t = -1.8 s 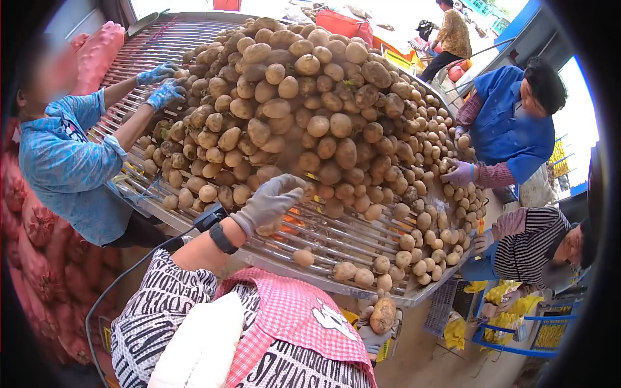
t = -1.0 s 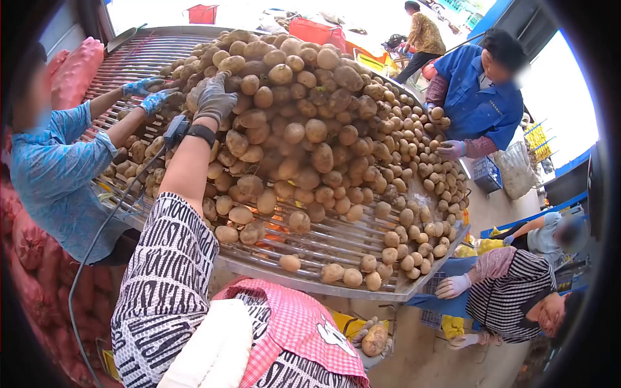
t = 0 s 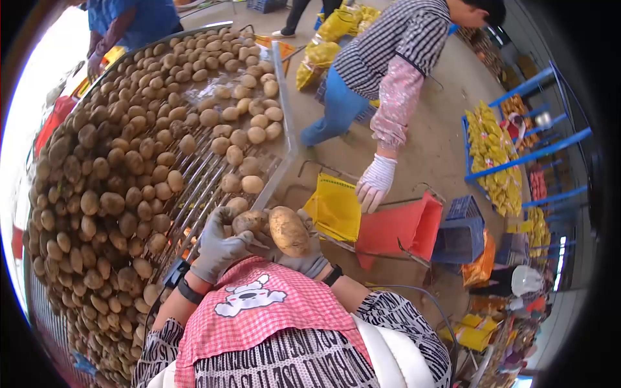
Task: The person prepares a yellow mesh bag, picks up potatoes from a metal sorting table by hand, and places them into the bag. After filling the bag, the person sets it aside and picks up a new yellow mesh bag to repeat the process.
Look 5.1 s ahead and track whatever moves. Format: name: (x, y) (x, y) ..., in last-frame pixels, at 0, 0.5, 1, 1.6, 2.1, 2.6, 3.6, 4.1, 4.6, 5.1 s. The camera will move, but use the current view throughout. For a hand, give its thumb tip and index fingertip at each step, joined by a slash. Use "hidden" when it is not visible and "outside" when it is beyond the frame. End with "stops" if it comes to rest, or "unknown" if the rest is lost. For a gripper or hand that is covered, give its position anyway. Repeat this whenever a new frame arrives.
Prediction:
large oblong potato: (288, 231) (394, 265) (445, 263) (432, 326) hidden hidden hidden hidden hidden hidden
dark muddy potato: (250, 224) (379, 251) (440, 247) hidden hidden hidden hidden hidden hidden hidden
left hand: (250, 233)/(237, 214) (325, 223)/(329, 217) (328, 206)/(332, 208) (325, 243)/(324, 242) (232, 284)/(237, 278) (249, 346)/(251, 342) outside outside outside outside
right hand: (301, 211)/(268, 213) (406, 263)/(396, 246) (455, 269)/(451, 249) (437, 331)/(436, 319) (386, 271)/(376, 268) (279, 231)/(273, 233) (187, 341)/(202, 348) (157, 352)/(167, 354) (135, 337)/(144, 339) (131, 340)/(139, 342)

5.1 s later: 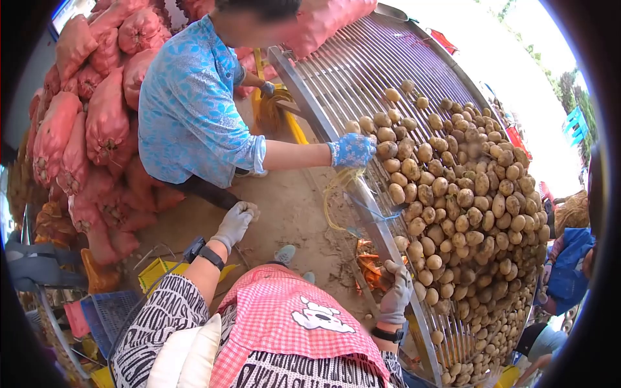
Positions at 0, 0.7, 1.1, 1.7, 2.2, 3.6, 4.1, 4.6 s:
bundle of yellow mesh bags: hidden (262, 130) (262, 130) (301, 225) (322, 269) outside outside (360, 380)
left hand: (252, 212)/(256, 209) (243, 220)/(246, 216) (265, 227)/(256, 203) (289, 235)/(281, 226) (331, 315)/(335, 297) outside outside (352, 376)/(357, 370)
right hand: (406, 266)/(391, 264) (393, 246)/(379, 246) (344, 239)/(340, 233) (316, 255)/(300, 243) (332, 304)/(330, 290) outside outside outside

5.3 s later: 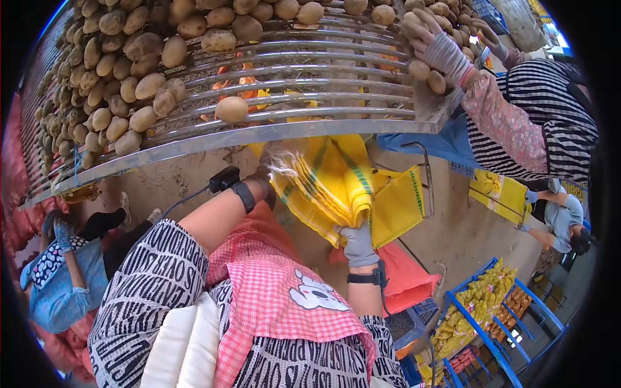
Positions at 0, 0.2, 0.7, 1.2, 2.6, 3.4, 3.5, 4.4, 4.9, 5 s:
bundle of yellow mesh bags: (325, 189) (333, 201) (312, 205) (312, 235) (318, 208) (310, 174) (311, 172) (307, 145) stops
left hand: (284, 153)/(291, 152) (326, 187)/(326, 170) (308, 226)/(309, 209) (306, 284)/(318, 276) (306, 171)/(321, 160) (249, 139)/(246, 132) (253, 141)/(250, 134) (255, 173)/(262, 170) (264, 150)/(274, 147) (269, 147)/(280, 145)
right hand: (335, 225)/(343, 208) (331, 240)/(339, 215) (296, 263)/(287, 247) (332, 263)/(317, 252) (293, 251)/(301, 247) (308, 213)/(308, 209) (305, 202)/(304, 199) (329, 201)/(324, 196) (362, 179)/(352, 174) (371, 175)/(361, 169)

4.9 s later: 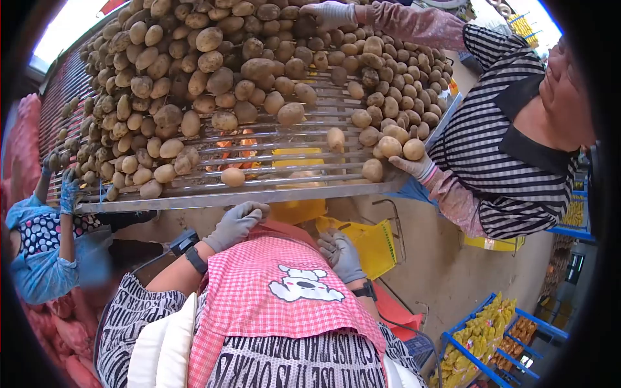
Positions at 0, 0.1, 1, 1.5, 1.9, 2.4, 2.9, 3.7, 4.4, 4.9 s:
left hand: (259, 212)/(266, 209) (263, 210)/(271, 208) (112, 50)/(102, 44) (123, 31)/(119, 34) (129, 45)/(136, 41) (220, 43)/(215, 35) (336, 15)/(349, 20) (212, 116)/(200, 100) (157, 86)/(156, 77) (239, 119)/(237, 102)
right hand: (336, 233)/(329, 229) (344, 230)/(337, 225) (303, 183)/(303, 175) (318, 168)/(328, 160) (309, 165)/(319, 156) (319, 163)/(332, 152) (325, 163)/(339, 154) (326, 161)/(337, 150) (255, 142)/(255, 121) (246, 169)/(249, 148)

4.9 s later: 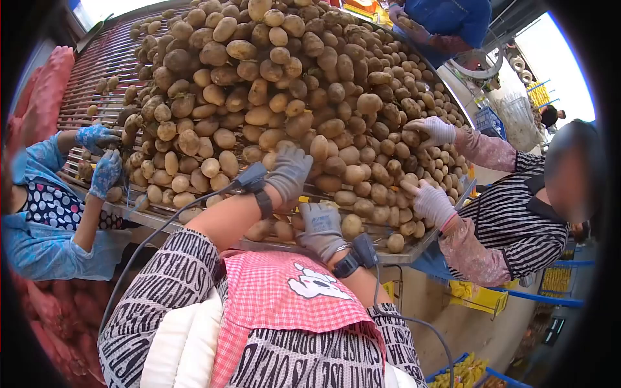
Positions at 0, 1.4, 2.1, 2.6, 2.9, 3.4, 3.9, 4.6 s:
pair of tan potatoes: hidden (285, 127) (274, 135) (262, 167) (347, 241) hidden hidden hidden
handful of round potatoes: hidden (366, 145) (315, 145) (353, 166) (380, 300) (388, 310) hidden hidden
left hand: (297, 180)/(300, 163) (283, 110)/(295, 114) (260, 116)/(281, 118) (249, 148)/(268, 149) (353, 219)/(361, 234) (399, 291)/(392, 288) (294, 225)/(300, 219) (275, 203)/(273, 173)
right hand: (297, 229)/(302, 211) (372, 126)/(362, 124) (306, 144)/(302, 136) (374, 169)/(351, 151) (403, 308)/(387, 289) (388, 328)/(378, 322) (360, 231)/(357, 226) (269, 204)/(277, 179)

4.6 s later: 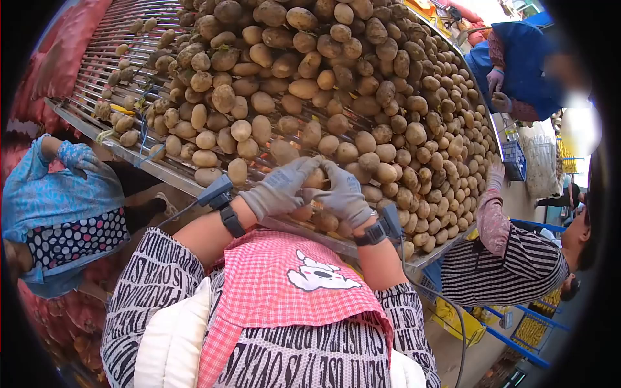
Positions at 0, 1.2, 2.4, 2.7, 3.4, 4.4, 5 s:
handful of light and muddy potatoes: (312, 177) (282, 189) (239, 175) (178, 183) (253, 175) hidden hidden
handful of oval potatoes: hidden hidden hidden (259, 148) (368, 250) hidden hidden
left hand: (310, 192)/(316, 157) (292, 206)/(291, 173) (228, 180)/(257, 184) (143, 169)/(179, 158) (281, 177)/(265, 180) (377, 303)/(376, 299) (318, 206)/(337, 193)
right hand: (304, 192)/(317, 165) (324, 143)/(323, 130) (266, 134)/(263, 121) (266, 152)/(253, 131) (390, 241)/(373, 218) (375, 325)/(369, 315) (363, 225)/(386, 214)

